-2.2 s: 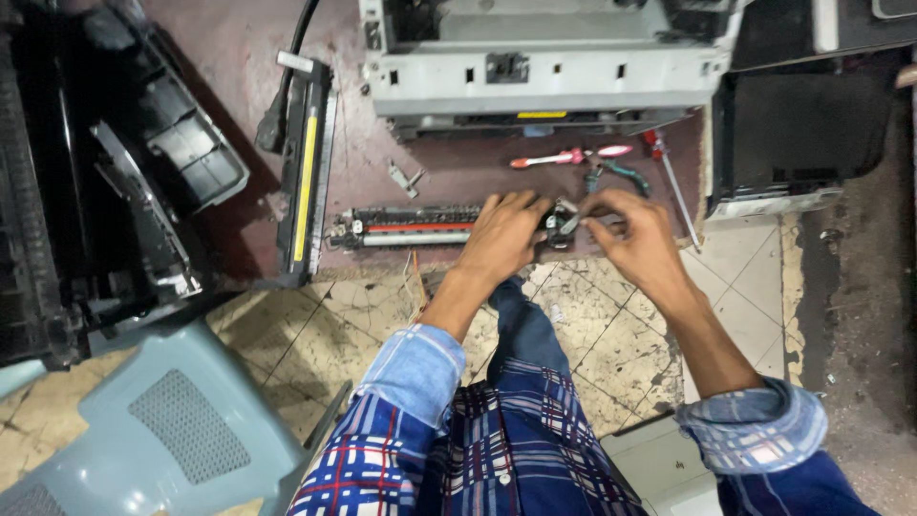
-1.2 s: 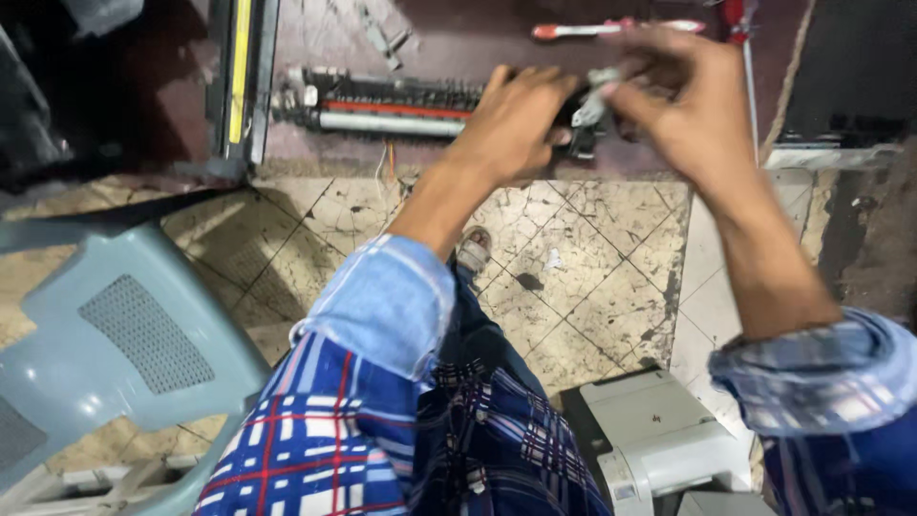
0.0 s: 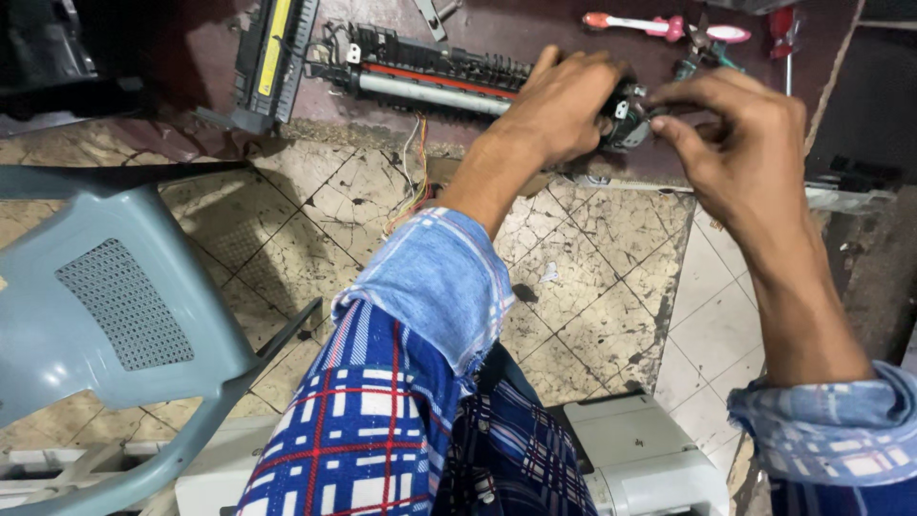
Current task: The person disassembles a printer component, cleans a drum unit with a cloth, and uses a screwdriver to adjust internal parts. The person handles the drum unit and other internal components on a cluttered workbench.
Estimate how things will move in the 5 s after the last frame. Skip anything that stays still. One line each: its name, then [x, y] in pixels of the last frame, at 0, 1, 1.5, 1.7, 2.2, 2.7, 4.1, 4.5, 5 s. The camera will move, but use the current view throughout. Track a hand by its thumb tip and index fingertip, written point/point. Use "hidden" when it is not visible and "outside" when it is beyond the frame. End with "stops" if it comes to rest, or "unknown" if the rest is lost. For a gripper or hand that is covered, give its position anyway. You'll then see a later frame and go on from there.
black fuser unit with red and grey rollers: [480, 89] [475, 84] [472, 90] [464, 91] [495, 59] [574, 79] outside outside outside
green-handled pliers: [704, 50] [704, 50] [704, 50] [704, 50] [704, 50] [704, 50] [643, 98] [653, 103] [668, 83]
small grey metal lever bracket: [638, 129] [631, 116] [619, 123] hidden hidden hidden hidden hidden hidden
left hand: [598, 125]/[625, 79] [602, 121]/[624, 57] [591, 135]/[624, 34] [568, 145]/[612, 66] [625, 144]/[646, 40] [625, 127]/outside [561, 26]/outside [588, 1]/outside [602, 25]/outside
right hand: [657, 120]/[654, 96] [637, 114]/[657, 90] [629, 113]/[631, 70] [628, 104]/[623, 76] [650, 68]/[643, 64] [746, 50]/[698, 41] [635, 134]/[627, 67] [653, 137]/[633, 65] [689, 96]/[666, 66]

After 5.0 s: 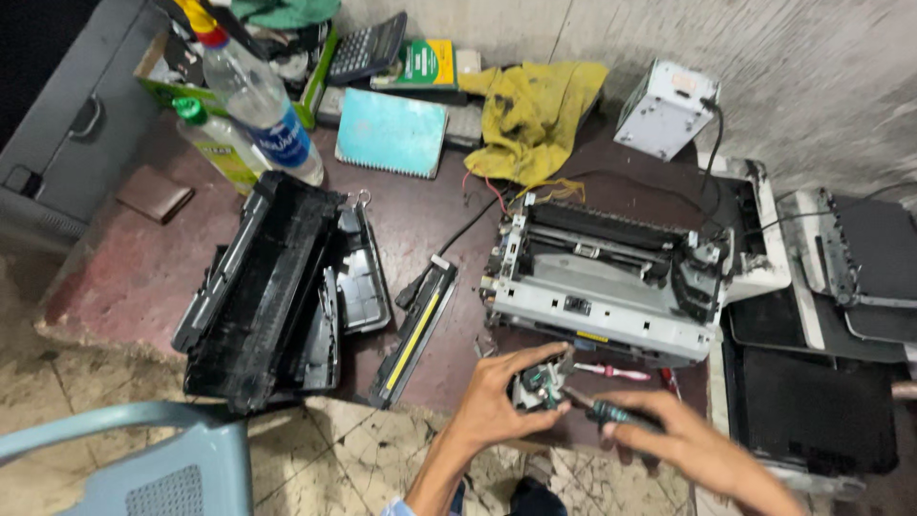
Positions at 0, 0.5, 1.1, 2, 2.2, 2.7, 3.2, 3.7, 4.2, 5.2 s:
black fuser unit with red and grey rollers: [539, 386] [547, 382] [556, 377] [572, 395] [568, 395] [565, 396] [570, 397] [581, 400] stops
green-handled pliers: [605, 411] [613, 400] [626, 403] [645, 432] [635, 430] [636, 431] [640, 427] [647, 430] stops
left hand: [564, 411]/[561, 345] [569, 411]/[572, 344] [578, 409]/[581, 341] [586, 425]/[595, 355] [584, 426]/[593, 357] [587, 424]/[591, 357] [591, 426]/[597, 359] [599, 427]/[603, 361] stops
right hand: [613, 428]/[602, 400] [622, 417]/[600, 389] [616, 427]/[615, 364] [630, 448]/[631, 393] [635, 448]/[629, 416] [646, 436]/[623, 428] [645, 431]/[617, 420] [651, 434]/[631, 422] [658, 430]/[637, 440] [660, 430]/[635, 438]

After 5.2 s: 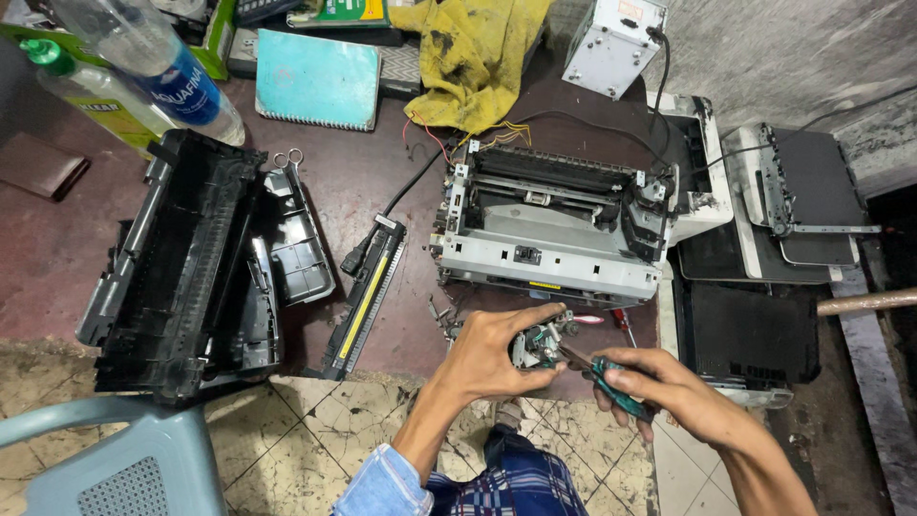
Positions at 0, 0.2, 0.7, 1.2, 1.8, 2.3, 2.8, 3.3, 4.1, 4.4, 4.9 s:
black fuser unit with red and grey rollers: [537, 345] [535, 345] [532, 341] [535, 344] [533, 338] [526, 333] [520, 367] [502, 344] [505, 370] [506, 374] [506, 378]
green-handled pliers: [602, 374] [604, 373] [601, 367] [600, 372] [603, 368] [592, 365] [592, 348] [592, 335] stops
left hand: [558, 371]/[559, 306] [555, 371]/[557, 307] [554, 369]/[556, 303] [556, 371]/[558, 305] [551, 361]/[557, 299] [550, 361]/[550, 294] [592, 409]/[614, 360] [568, 372]/[601, 330] [420, 358]/[409, 349] [420, 380]/[416, 362] [417, 376]/[410, 364]
right hand: [612, 371]/[589, 380] [613, 373]/[587, 375] [608, 374]/[591, 381] [605, 372]/[587, 381] [607, 371]/[604, 395] [606, 392]/[590, 376] [581, 383]/[583, 348] [589, 364]/[591, 348] [564, 380]/[576, 351] [494, 395]/[495, 356] [487, 396]/[469, 352]

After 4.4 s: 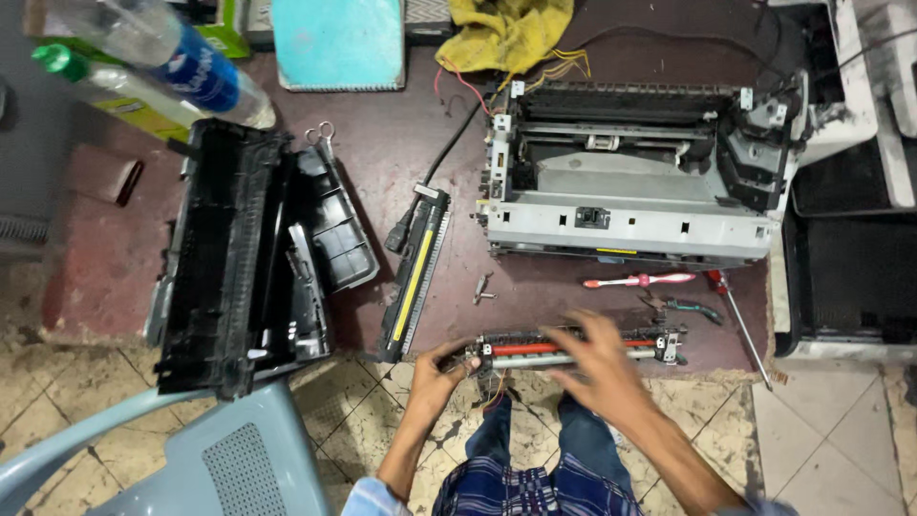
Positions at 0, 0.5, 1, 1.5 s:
black fuser unit with red and grey rollers: [573, 348] [574, 351] [571, 335] [573, 329]
left hand: [478, 358]/[472, 338] [474, 353]/[466, 339] [482, 343]/[482, 328] [476, 336]/[489, 323]
right hand: [561, 374]/[559, 332] [553, 372]/[529, 326] [503, 310]/[509, 279] [490, 283]/[490, 267]

